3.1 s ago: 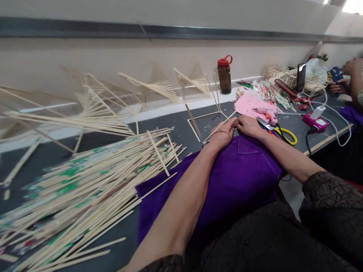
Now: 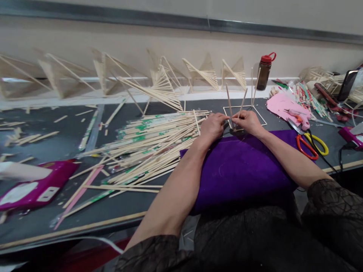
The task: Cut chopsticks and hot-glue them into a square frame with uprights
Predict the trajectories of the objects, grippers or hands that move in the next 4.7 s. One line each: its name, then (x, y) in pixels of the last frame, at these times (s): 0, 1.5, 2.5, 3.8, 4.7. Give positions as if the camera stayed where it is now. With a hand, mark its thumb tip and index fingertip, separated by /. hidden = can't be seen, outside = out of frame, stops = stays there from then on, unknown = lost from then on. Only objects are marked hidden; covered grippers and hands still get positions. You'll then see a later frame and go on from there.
left hand: (222, 122)/(231, 120) (226, 125)/(233, 126) (229, 127)/(232, 128) (230, 125)/(232, 128) (231, 125)/(232, 126)

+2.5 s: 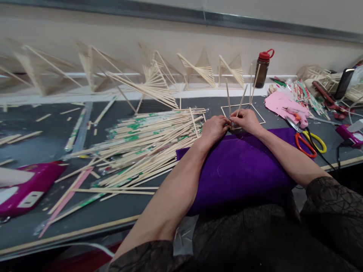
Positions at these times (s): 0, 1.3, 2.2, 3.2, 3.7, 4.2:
single wooden chopstick: (240, 104) (238, 104) (244, 106) (246, 127) (253, 130) (253, 130)
right hand: (231, 119)/(229, 121) (229, 119)/(228, 121) (232, 122)/(231, 120) (248, 131)/(249, 134) (303, 120)/(306, 124) unknown

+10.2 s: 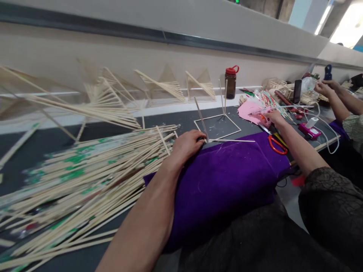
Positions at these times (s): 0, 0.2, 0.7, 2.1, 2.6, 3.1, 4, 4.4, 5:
single wooden chopstick: (233, 141) (233, 141) (233, 139) (236, 139) (236, 138) (236, 138) (237, 139) (230, 139) (225, 137)

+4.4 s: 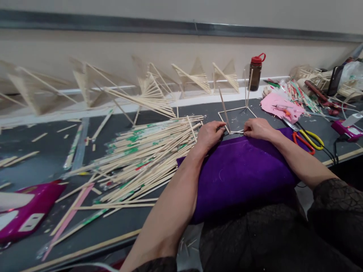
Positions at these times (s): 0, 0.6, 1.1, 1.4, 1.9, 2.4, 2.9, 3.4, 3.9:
single wooden chopstick: (250, 132) (246, 129) (246, 119) (243, 131) (242, 128) (246, 105) (253, 106) (257, 106) (250, 111)
left hand: (223, 129)/(227, 125) (223, 130)/(227, 128) (222, 127)/(223, 130) (236, 133)/(237, 132) (237, 137)/(238, 140) (236, 130)/(237, 133) (237, 130)/(238, 134) (221, 132)/(223, 129) (227, 135)/(228, 132)
right hand: (246, 133)/(244, 132) (253, 129)/(249, 131) (251, 121)/(249, 125) (252, 133)/(250, 137) (239, 131)/(238, 133) (236, 120)/(244, 120) (237, 116)/(241, 120) (244, 110)/(245, 118) (239, 117)/(240, 125)

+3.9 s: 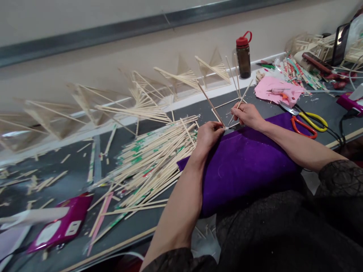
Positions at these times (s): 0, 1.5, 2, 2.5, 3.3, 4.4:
pink hot glue gun: (285, 94) (285, 94) (286, 78) (287, 51) (257, 53) (242, 70)
single wooden chopstick: (241, 101) (227, 107) (227, 107) (228, 106) (220, 104) (160, 104)
left hand: (222, 130)/(224, 126) (237, 127)/(236, 129) (237, 128)/(236, 130) (238, 129)/(237, 131) (234, 125)/(233, 127) (182, 101)/(182, 103)
right hand: (231, 109)/(233, 118) (282, 96)/(290, 98) unknown

